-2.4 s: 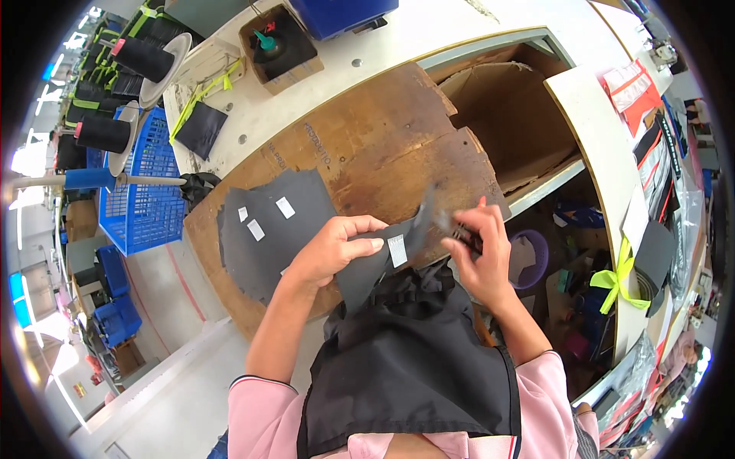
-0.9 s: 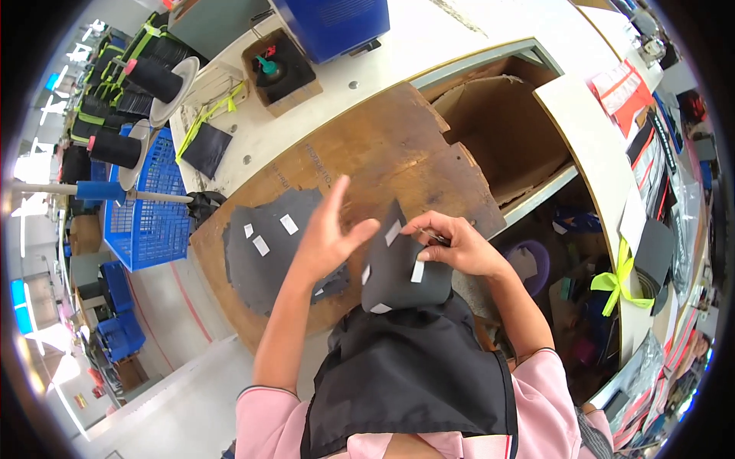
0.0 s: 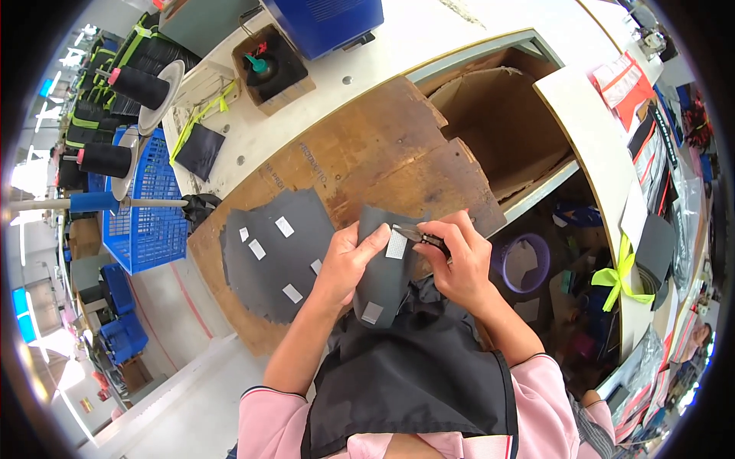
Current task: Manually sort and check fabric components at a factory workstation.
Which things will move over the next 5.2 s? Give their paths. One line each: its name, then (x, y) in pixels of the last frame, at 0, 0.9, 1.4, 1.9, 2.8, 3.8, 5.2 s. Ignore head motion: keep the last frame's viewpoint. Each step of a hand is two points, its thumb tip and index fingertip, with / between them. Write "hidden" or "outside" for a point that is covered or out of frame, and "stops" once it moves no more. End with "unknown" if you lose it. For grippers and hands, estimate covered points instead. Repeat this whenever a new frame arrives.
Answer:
thread snips with orange tie: (423, 238) (420, 251) (424, 247) (431, 243) (424, 253) (422, 252) (348, 323)
grey fabric panel with white tabs: (384, 262) (381, 265) (382, 266) (399, 259) (370, 287) (287, 256) (274, 248)
left hand: (385, 224)/(393, 231) (380, 229)/(392, 227) (383, 234)/(390, 233) (374, 243)/(358, 190) (394, 255)/(396, 251) (282, 252)/(236, 220) (251, 225)/(216, 210)
right hand: (419, 245)/(426, 228) (416, 259)/(422, 235) (426, 254)/(431, 237) (416, 258)/(421, 248) (430, 263)/(430, 245) (405, 251)/(400, 249) (344, 324)/(348, 317)

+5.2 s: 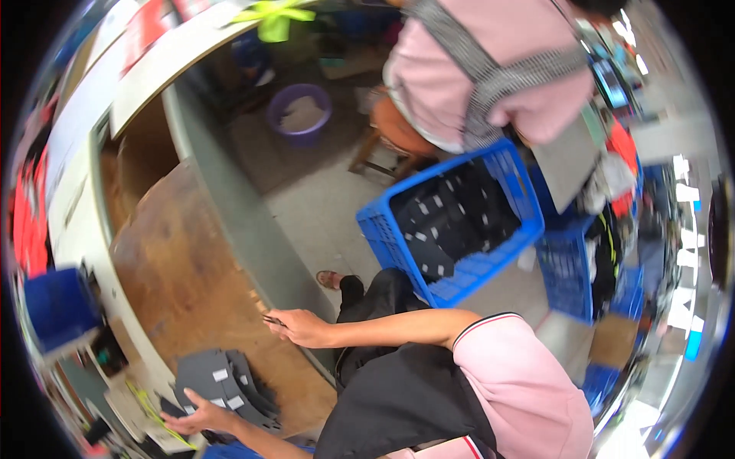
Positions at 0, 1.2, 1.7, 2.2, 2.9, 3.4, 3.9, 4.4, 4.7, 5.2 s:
thread snips with orange tie: (274, 321) (456, 247) (449, 238) (453, 235) (470, 238) hidden hidden hidden hidden hidden
bundle of dark grey fabric panels: (434, 235) (429, 232) (430, 229) (433, 228) (454, 233) (462, 225) (468, 237) (493, 245) (506, 258) (479, 261)
left hand: (185, 392)/(166, 414) (409, 223)/(378, 215) (428, 228)/(418, 234) (420, 223)/(408, 219) (458, 231)/(441, 217) (472, 240)/(465, 229) (487, 268)/(483, 245) (515, 283)/(514, 253) (521, 299)/(519, 270) (525, 288)/(520, 246)
right hand: (271, 325)/(269, 320) (451, 244)/(454, 239) (449, 234)/(452, 230) (448, 230)/(450, 228) (467, 231)/(462, 229) (471, 239)/(461, 236) (480, 257)/(466, 249) (499, 272)/(485, 265) (509, 279)/(496, 270) (504, 255)/(487, 243)

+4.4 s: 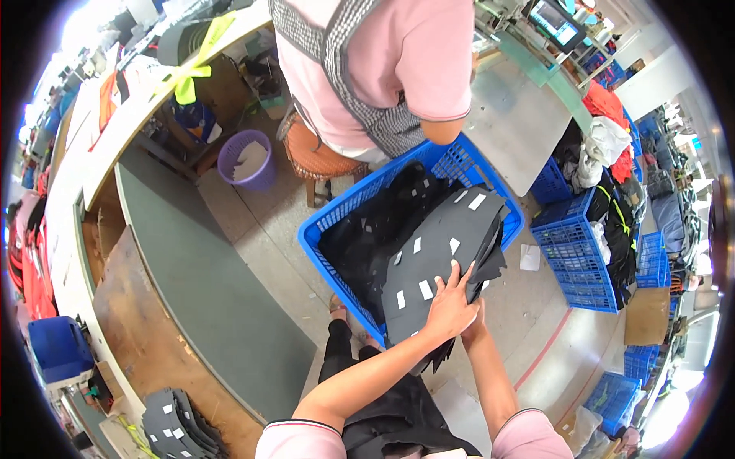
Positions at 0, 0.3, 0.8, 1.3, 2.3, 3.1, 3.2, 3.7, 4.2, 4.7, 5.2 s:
thread snips with orange tie: hidden hidden hidden hidden (125, 342) (113, 287) (112, 290) (113, 289) (126, 303) (154, 330) (178, 308)
bundle of dark grey fabric panels: (439, 262) (451, 275) (385, 290) (103, 289) (170, 346) (126, 315) stops
left hand: (476, 306)/(469, 267) (482, 327)/(476, 289) (453, 321)/(427, 264) (124, 319)/(111, 292) (158, 414)/(144, 416) (131, 308)/(124, 315) (132, 313)/(126, 320) (129, 312)/(121, 316) (130, 306)/(118, 307) (128, 296)/(104, 283) (188, 265)/(172, 234)
right hand: (462, 292)/(444, 286) (471, 300)/(452, 292) (437, 276)/(411, 264) (126, 281)/(130, 277) (115, 345)/(126, 359) (106, 288)/(110, 302) (105, 291)/(109, 305) (105, 287)/(111, 301) (117, 306)/(124, 319) (140, 333)/(150, 347) (159, 307)/(164, 319)

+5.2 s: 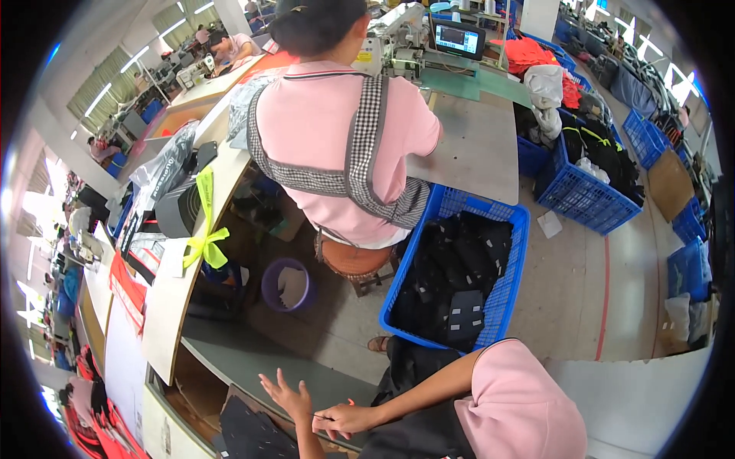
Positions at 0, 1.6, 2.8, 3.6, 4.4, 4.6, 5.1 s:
thread snips with orange tie: (325, 418) (357, 408) (339, 418) (343, 418) (341, 416) stops
left hand: (301, 388)/(277, 372) (362, 389)/(340, 378) unknown
right hand: (313, 424)/(316, 431) (346, 416)/(347, 425) (331, 427)/(333, 434) (335, 427)/(337, 436) (332, 421)/(333, 432) (325, 415)/(328, 425) (326, 417)/(327, 428)

